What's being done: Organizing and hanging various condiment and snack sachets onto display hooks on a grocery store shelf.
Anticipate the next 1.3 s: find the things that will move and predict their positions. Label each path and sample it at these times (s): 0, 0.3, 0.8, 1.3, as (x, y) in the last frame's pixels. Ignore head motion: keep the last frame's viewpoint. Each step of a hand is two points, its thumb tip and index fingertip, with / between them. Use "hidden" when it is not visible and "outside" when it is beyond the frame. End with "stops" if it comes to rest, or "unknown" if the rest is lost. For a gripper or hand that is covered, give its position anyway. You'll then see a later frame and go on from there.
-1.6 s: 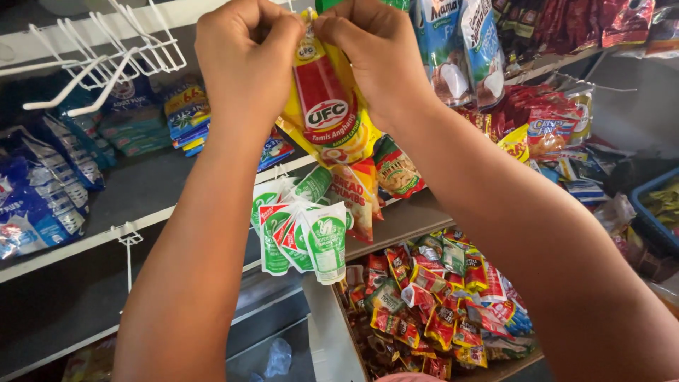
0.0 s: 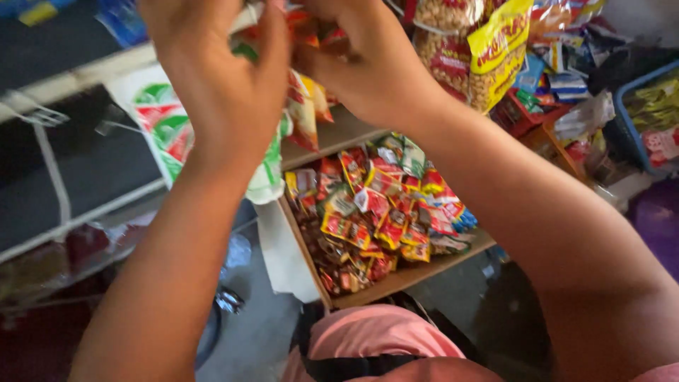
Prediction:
left hand: (268, 6)/outside (400, 157)/(405, 149) (344, 222)/(333, 209) (368, 235)/(355, 222)
right hand: (293, 54)/(285, 18) (393, 169)/(384, 161) (370, 223)/(362, 214) (393, 244)/(376, 238)

